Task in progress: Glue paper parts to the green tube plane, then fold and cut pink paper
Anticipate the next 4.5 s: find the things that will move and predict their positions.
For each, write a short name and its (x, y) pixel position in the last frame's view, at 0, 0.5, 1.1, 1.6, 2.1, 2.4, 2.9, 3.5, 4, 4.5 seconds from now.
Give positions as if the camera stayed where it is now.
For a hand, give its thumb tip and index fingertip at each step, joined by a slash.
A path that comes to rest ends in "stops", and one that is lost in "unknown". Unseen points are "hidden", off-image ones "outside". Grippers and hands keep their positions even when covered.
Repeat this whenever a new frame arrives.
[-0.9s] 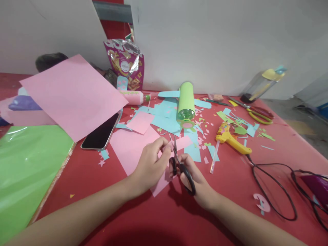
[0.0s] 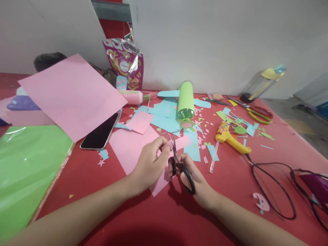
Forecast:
left hand: (170, 144)/(169, 155) (172, 143)/(169, 156) (170, 146)/(168, 159) (170, 147)/(167, 159) (171, 147)/(167, 159) (172, 146)/(167, 158) (173, 145)/(169, 157) (171, 145)/(168, 155) (169, 145)/(164, 154) (167, 144)/(161, 154)
right hand: (183, 172)/(179, 166) (182, 172)/(179, 166) (173, 174)/(176, 168) (173, 175)/(176, 169) (175, 175)/(176, 169) stops

